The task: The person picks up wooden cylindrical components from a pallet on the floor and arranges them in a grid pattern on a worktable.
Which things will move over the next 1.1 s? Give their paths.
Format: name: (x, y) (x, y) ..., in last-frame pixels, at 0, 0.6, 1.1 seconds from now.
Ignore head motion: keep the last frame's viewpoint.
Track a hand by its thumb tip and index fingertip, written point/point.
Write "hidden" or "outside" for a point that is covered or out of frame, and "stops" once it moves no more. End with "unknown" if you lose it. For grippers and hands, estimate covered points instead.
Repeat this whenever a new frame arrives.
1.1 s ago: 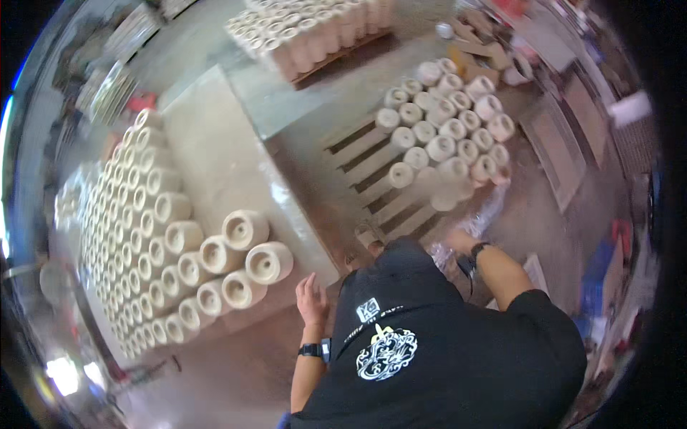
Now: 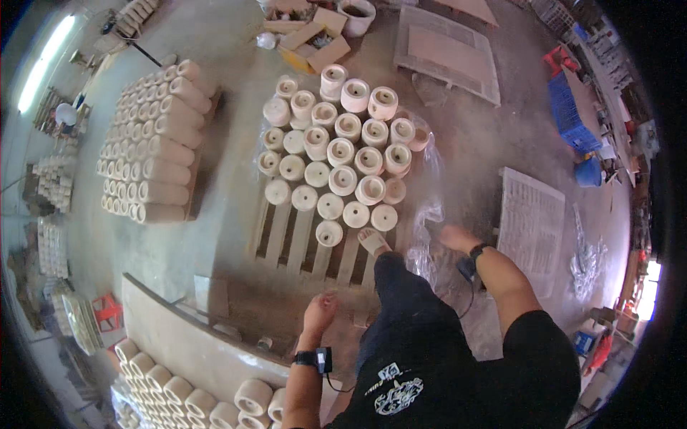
left hand: (334, 298)/(331, 295) (361, 213)/(349, 202) (375, 197)/(365, 185)
right hand: (438, 240)/(443, 237) (395, 179)/(404, 166) (388, 168)/(396, 165)

